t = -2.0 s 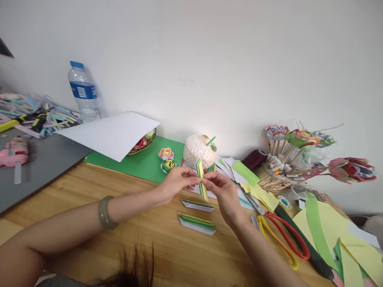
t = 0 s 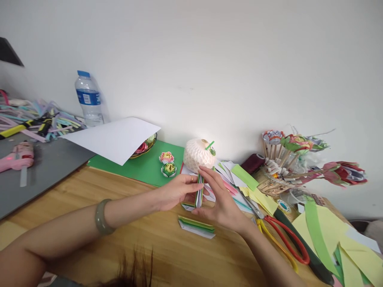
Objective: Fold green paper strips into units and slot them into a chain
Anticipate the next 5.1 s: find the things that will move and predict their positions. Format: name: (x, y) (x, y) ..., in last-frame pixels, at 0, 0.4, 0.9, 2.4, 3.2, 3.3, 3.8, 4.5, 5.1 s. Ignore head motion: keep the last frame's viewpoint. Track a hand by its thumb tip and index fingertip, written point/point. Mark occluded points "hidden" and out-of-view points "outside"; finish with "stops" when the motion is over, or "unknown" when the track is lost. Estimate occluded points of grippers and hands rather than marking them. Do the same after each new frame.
stack of folded green, yellow and white paper units: (199, 191) (196, 193) (196, 194) (187, 169) (198, 181) (197, 181) (199, 178) (194, 172) (193, 169)
folded green and white paper unit: (189, 208) (189, 208) (189, 208) (201, 193) (200, 184) hidden hidden hidden hidden
folded green, yellow and white paper unit: (196, 227) (196, 227) (196, 227) (196, 227) (196, 227) (196, 227) (196, 227) (196, 227) (191, 219)
left hand: (209, 185)/(207, 188) (209, 191)/(205, 193) (208, 189)/(203, 193) (195, 171)/(196, 167) (208, 185)/(203, 189) (207, 184)/(204, 187) (206, 183)/(201, 191) (198, 167)/(199, 175) (197, 163)/(199, 169)
right hand: (192, 210)/(197, 170) (192, 208)/(193, 173) (188, 212)/(194, 170) (211, 195)/(210, 206) (204, 189)/(200, 194) (204, 189)/(197, 189) (203, 187)/(198, 179) (203, 196)/(201, 190) (197, 225)/(198, 221)

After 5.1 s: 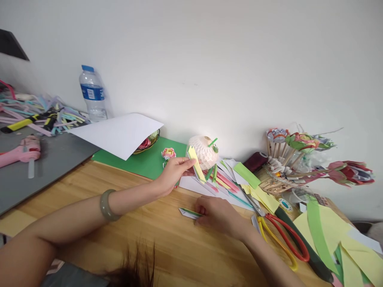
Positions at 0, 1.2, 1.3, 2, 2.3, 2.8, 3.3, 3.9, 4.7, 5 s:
stack of folded green, yellow and white paper units: (196, 165) (201, 174) (201, 174) (202, 172) (205, 180) (204, 202) (203, 205) (206, 198) (217, 167) (221, 178)
folded green, yellow and white paper unit: (193, 214) (206, 176) (206, 176) hidden hidden hidden hidden hidden hidden hidden
left hand: (200, 159)/(202, 165) (207, 176)/(206, 185) (207, 176)/(208, 184) (207, 175)/(206, 183) (202, 182)/(207, 176) (200, 204)/(203, 206) (193, 204)/(205, 201) (203, 201)/(209, 184) (230, 155)/(226, 165) (238, 171)/(234, 182)
right hand: (199, 220)/(200, 216) (212, 183)/(212, 194) (212, 184)/(212, 194) (210, 179)/(205, 179) (212, 190)/(214, 201) (208, 208)/(204, 209) (208, 209)/(202, 197) (212, 206)/(212, 212) (216, 198)/(231, 155) (209, 199)/(225, 153)

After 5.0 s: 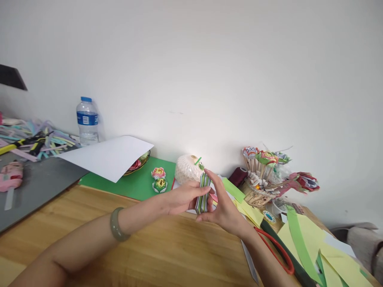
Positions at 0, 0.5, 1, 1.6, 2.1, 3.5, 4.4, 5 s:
stack of folded green, yellow and white paper units: (203, 194) (204, 193) (204, 196) (202, 195) (206, 200) (212, 204) (203, 191) (203, 191)
left hand: (215, 186)/(214, 196) (217, 191)/(208, 200) (215, 194)/(212, 199) (216, 189)/(210, 196) (217, 197)/(218, 204) (219, 200)/(222, 206) (215, 186)/(211, 198) (217, 187)/(210, 199)
right hand: (195, 215)/(205, 171) (194, 209)/(203, 173) (197, 210)/(203, 175) (195, 209)/(201, 175) (215, 191)/(207, 181) (217, 194)/(217, 195) (197, 208)/(208, 172) (195, 213)/(208, 170)

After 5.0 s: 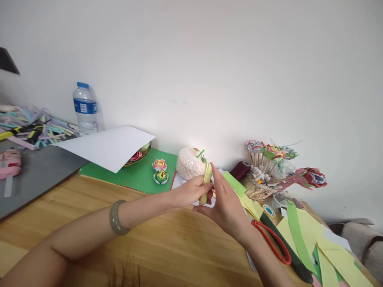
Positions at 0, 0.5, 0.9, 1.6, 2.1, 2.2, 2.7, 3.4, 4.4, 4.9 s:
stack of folded green, yellow and white paper units: (206, 184) (205, 182) (210, 201) (210, 196) (211, 192) (212, 192) (211, 190) (215, 192) (214, 196) (213, 195)
small clear plastic container: hidden hidden hidden hidden hidden hidden hidden hidden (292, 205) (285, 202)
left hand: (221, 180)/(213, 192) (219, 181)/(211, 191) (222, 199)/(217, 211) (222, 190)/(221, 204) (221, 197)/(214, 204) (221, 197)/(216, 205) (223, 196)/(214, 201) (223, 190)/(221, 206) (224, 196)/(212, 206) (223, 196)/(212, 205)
right hand: (197, 205)/(213, 163) (211, 196)/(212, 164) (220, 191)/(210, 189) (216, 184)/(214, 188) (213, 182)/(214, 188) (212, 182)/(215, 189) (213, 179)/(216, 188) (221, 184)/(221, 188) (307, 209)/(305, 214) (295, 200)/(296, 200)

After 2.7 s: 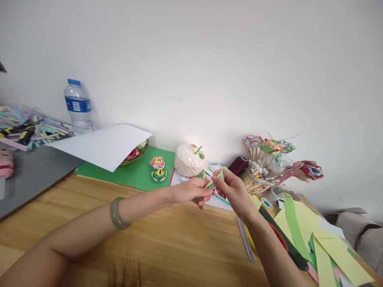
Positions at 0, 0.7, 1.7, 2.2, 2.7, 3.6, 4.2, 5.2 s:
stack of folded green, yellow and white paper units: (209, 185) (213, 187) (213, 191) (211, 190) (213, 191) (217, 193) (220, 202) (212, 203)
small clear plastic container: hidden hidden (290, 198) (282, 194) (280, 196) (294, 216) (228, 219) (210, 230)
tangle of thin metal wires: hidden hidden hidden hidden hidden (298, 214) (228, 218) (213, 223)
left hand: (221, 190)/(212, 196) (221, 185)/(219, 201) (222, 191)/(211, 201) (221, 191)/(210, 200) (221, 191)/(211, 201) (224, 194)/(219, 208) (225, 203)/(217, 218) (222, 203)/(217, 216)
right hand: (211, 175)/(214, 183) (219, 179)/(219, 183) (303, 200)/(302, 205) (292, 193)/(293, 192) (273, 197)/(275, 193) (290, 220)/(286, 202) (231, 231)/(225, 206) (212, 241)/(207, 204)

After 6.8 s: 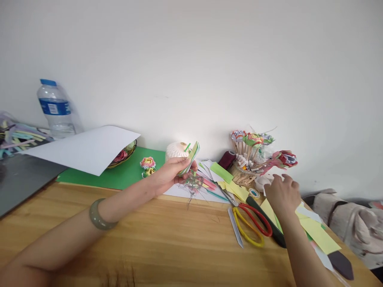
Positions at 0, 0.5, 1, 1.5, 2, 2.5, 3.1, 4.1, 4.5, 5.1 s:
stack of folded green, yellow and white paper units: (190, 159) (189, 158) (180, 146) (186, 152) (196, 161) (178, 141) (188, 159) (188, 173) (173, 148) (176, 150)
tangle of thin metal wires: (193, 184) (188, 183) (193, 179) (206, 172) (207, 173) (216, 171) (211, 172) (199, 192) (211, 178) (239, 194)
left hand: (194, 158)/(194, 168) (193, 156)/(194, 169) (186, 147)/(185, 156) (192, 153)/(193, 166) (197, 165)/(193, 178) (185, 145)/(182, 154) (193, 159)/(191, 170) (199, 173)/(191, 182) (180, 149)/(174, 156) (181, 151)/(173, 159)
right hand: (268, 183)/(270, 175) (195, 184)/(193, 179) (204, 178)/(205, 178) (218, 173)/(219, 175) (220, 171)/(220, 175) (226, 171)/(228, 172) (224, 174)/(226, 173) (212, 188)/(212, 192) (224, 184)/(226, 188) (255, 200)/(253, 197)

